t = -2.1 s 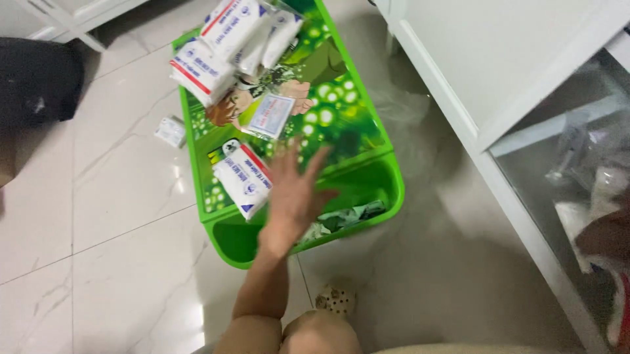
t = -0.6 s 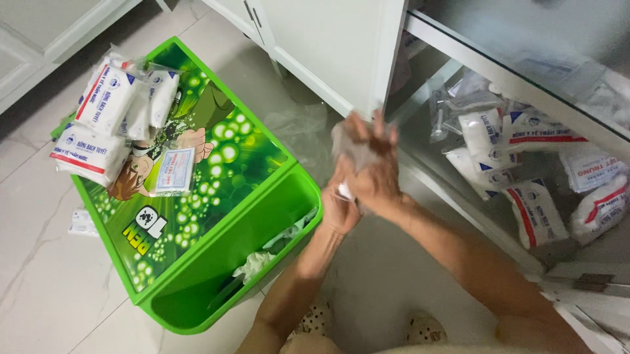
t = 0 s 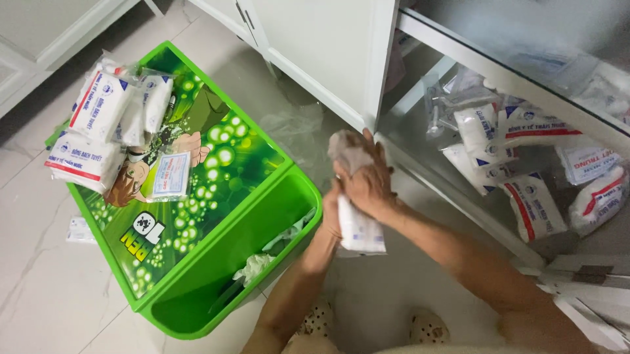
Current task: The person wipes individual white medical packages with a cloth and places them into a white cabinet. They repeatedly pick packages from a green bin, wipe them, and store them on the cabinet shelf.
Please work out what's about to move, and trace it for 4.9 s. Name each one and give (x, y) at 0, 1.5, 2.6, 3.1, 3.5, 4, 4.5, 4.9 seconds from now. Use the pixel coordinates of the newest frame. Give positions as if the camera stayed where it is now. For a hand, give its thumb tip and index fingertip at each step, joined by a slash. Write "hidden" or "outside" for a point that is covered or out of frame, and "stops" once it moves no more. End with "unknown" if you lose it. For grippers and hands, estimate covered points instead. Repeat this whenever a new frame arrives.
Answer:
grey cloth: (352, 152) (383, 144) (415, 163) (367, 187) (400, 125) (427, 123) (406, 140) (398, 190)
white cotton package with red stripe: (359, 216) (359, 169) (358, 150) (360, 148) (387, 196) (384, 189) (372, 169) (348, 162)
left hand: (336, 180)/(366, 168) (355, 156)/(349, 145) (345, 150)/(343, 141) (345, 166)/(370, 151) (373, 186)/(392, 186) (365, 177)/(388, 177) (376, 176)/(372, 163) (338, 161)/(342, 157)
right hand: (334, 164)/(344, 145) (364, 152)/(369, 140) (388, 165)/(390, 155) (350, 191)/(357, 153) (386, 120)/(383, 138) (411, 117)/(407, 125) (384, 145)/(390, 141) (380, 190)/(381, 189)

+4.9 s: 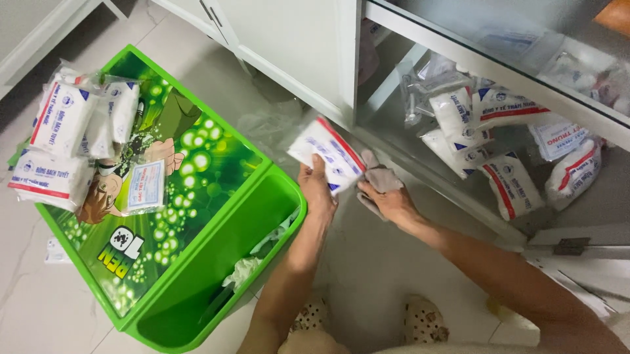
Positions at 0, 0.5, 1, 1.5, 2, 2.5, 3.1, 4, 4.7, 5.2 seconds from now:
grey cloth: (380, 181) (402, 160) (495, 137) (518, 140) (390, 163) (358, 160) (321, 168) (330, 150) (367, 143) (354, 157)
white cotton package with red stripe: (328, 156) (338, 157) (469, 122) (448, 156) (425, 193) (399, 234) stops
small blue-labelled gauze packet: (146, 185) (146, 185) (146, 185) (146, 185) (146, 185) (178, 171) (309, 189) (325, 171) (364, 196) (334, 174)
left hand: (318, 157)/(322, 152) (334, 165)/(336, 156) (358, 178)/(358, 170) (364, 179)/(363, 170) (212, 173)/(189, 155) (181, 184)/(175, 174) (297, 157)/(323, 142) (327, 160)/(321, 144) (352, 193)/(347, 157) (334, 164)/(332, 155)
right hand: (362, 182)/(364, 182) (393, 152)/(383, 161) (504, 121)/(498, 120) (570, 132)/(554, 134) (382, 151)/(374, 161) (361, 137)/(346, 142) (300, 171)/(305, 133) (335, 142)/(323, 138) (361, 128)/(355, 138) (332, 160)/(335, 140)

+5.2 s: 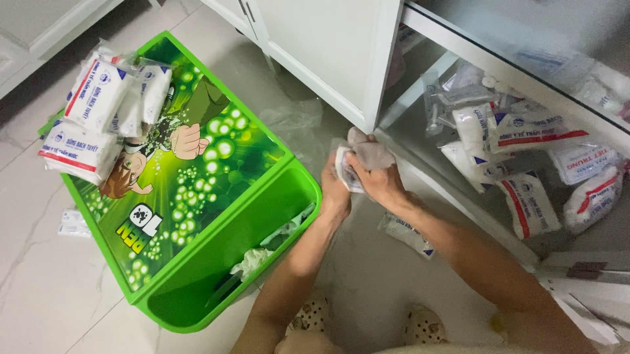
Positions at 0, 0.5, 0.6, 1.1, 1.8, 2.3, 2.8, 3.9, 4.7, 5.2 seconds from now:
grey cloth: (370, 153) (396, 128) (407, 126) (387, 148) (406, 221) (421, 224) (429, 231) (374, 169) (339, 192) (362, 128)
white cotton package with red stripe: (408, 234) (408, 234) (408, 234) (408, 234) (408, 234) (400, 226) (462, 205) hidden (386, 207) (386, 207)
small blue-labelled gauze packet: (349, 169) (358, 166) (353, 158) (356, 175) (375, 207) (394, 215) hidden hidden (438, 92) (438, 92)
white cotton package with red stripe: (96, 94) (96, 94) (96, 94) (96, 94) (96, 94) (96, 94) (96, 94) (96, 94) (84, 99) (287, 116)
left hand: (350, 159)/(348, 150) (340, 166)/(348, 163) (333, 163)/(340, 159) (352, 183)/(356, 177) (368, 206)/(366, 205) (384, 212)/(382, 207) (540, 165)/(534, 146) (269, 110)/(259, 86) (122, 119)/(82, 89) (288, 115)/(300, 110)
right hand: (349, 154)/(354, 136) (375, 131)/(376, 135) (389, 124)/(380, 129) (374, 151)/(379, 148) (400, 235)/(411, 218) (409, 218)/(410, 215) (427, 201)/(422, 211) (359, 162)/(359, 159) (323, 193)/(329, 186) (350, 132)/(356, 111)

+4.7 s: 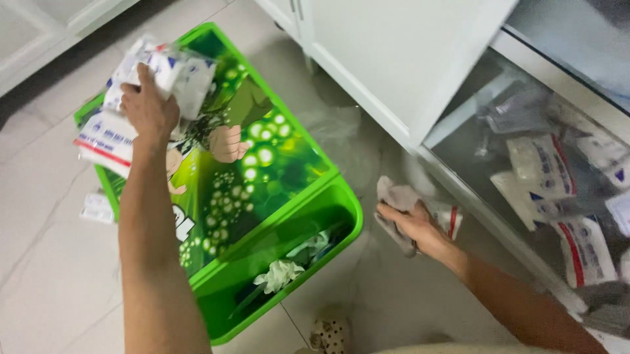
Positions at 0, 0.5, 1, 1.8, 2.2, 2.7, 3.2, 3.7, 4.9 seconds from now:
grey cloth: (398, 208) (450, 146) (505, 128) (486, 151) (495, 165) (497, 155) (449, 176) (475, 160) (532, 194)
white cotton package with red stripe: (148, 74) (360, 120) (447, 185) (449, 199) (431, 184) (449, 186) (428, 205) (424, 176) (468, 171)
left hand: (181, 100)/(147, 63) (371, 121)/(379, 116) (455, 163)/(471, 162) (454, 181)/(465, 171) (441, 173)/(446, 162) (454, 189)/(447, 164) (440, 194)/(439, 167) (431, 186)/(429, 151) (454, 179)/(453, 167)
right hand: (382, 207)/(385, 199) (438, 149)/(443, 126) (493, 130)/(495, 104) (473, 153)/(463, 179) (520, 140)/(486, 141) (482, 147)/(476, 156) (434, 174)/(447, 165) (487, 139)/(474, 148) (515, 181)/(517, 178)

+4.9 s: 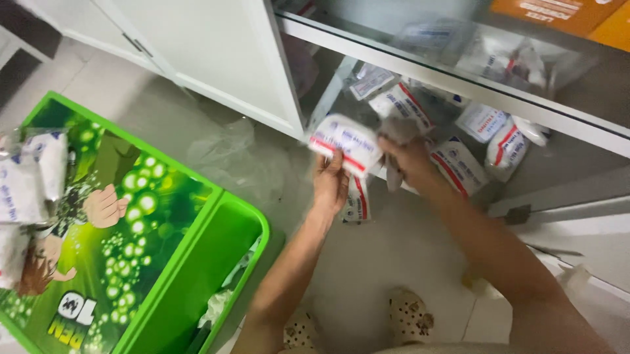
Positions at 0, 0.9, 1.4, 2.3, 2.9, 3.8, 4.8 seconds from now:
grey cloth: (398, 143) (450, 50) (397, 114) (309, 152) (344, 128) (354, 175) (382, 146)
white cotton package with red stripe: (355, 200) (357, 188) (351, 193) (321, 196) (308, 181) (292, 161) (349, 191)
white cotton package with red stripe: (345, 144) (402, 82) stops
left hand: (335, 155)/(333, 144) (345, 179)/(333, 165) (356, 199)/(347, 198) (288, 173)/(317, 160) (315, 181)/(316, 168) (287, 167)/(287, 153) (319, 176)/(346, 181)
right hand: (380, 138)/(383, 134) (436, 83)/(442, 79) (385, 119)/(394, 111) (295, 160)/(296, 139) (337, 113)/(328, 128) (332, 171)/(334, 161) (361, 140)/(358, 145)

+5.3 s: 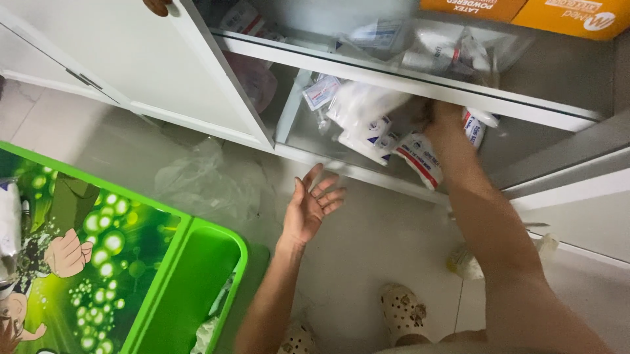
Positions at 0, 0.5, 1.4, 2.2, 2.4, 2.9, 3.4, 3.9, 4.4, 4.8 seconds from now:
grey cloth: (429, 116) (523, 44) (288, 191) (268, 192) (269, 188) (255, 165) (224, 182) (235, 125) (253, 159) (299, 143)
white cotton package with red stripe: (369, 101) (456, 32) hidden hidden hidden hidden (438, 53) stops
white cotton package with red stripe: outside outside outside (32, 286) (44, 275) (139, 223) (236, 150) (268, 182) (272, 143) (309, 189)
white cotton package with blue print: hidden hidden hidden (43, 309) (53, 314) (7, 314) stops
left hand: (295, 180)/(321, 165) (294, 178)/(316, 168) (60, 215)/(25, 210) (35, 302)/outside (53, 306)/outside (131, 244)/(118, 228) (186, 168)/(230, 151) (260, 163)/(259, 142) (244, 161)/(262, 143) (293, 180)/(303, 169)
right hand: (421, 89)/(415, 90) (475, 109)/(463, 110) (273, 167)/(268, 170) (253, 187)/(241, 172) (248, 190)/(240, 170) (248, 156)/(242, 142) (228, 214)/(218, 178) (250, 116)/(241, 109) (266, 190)/(257, 161) (295, 128)/(289, 137)

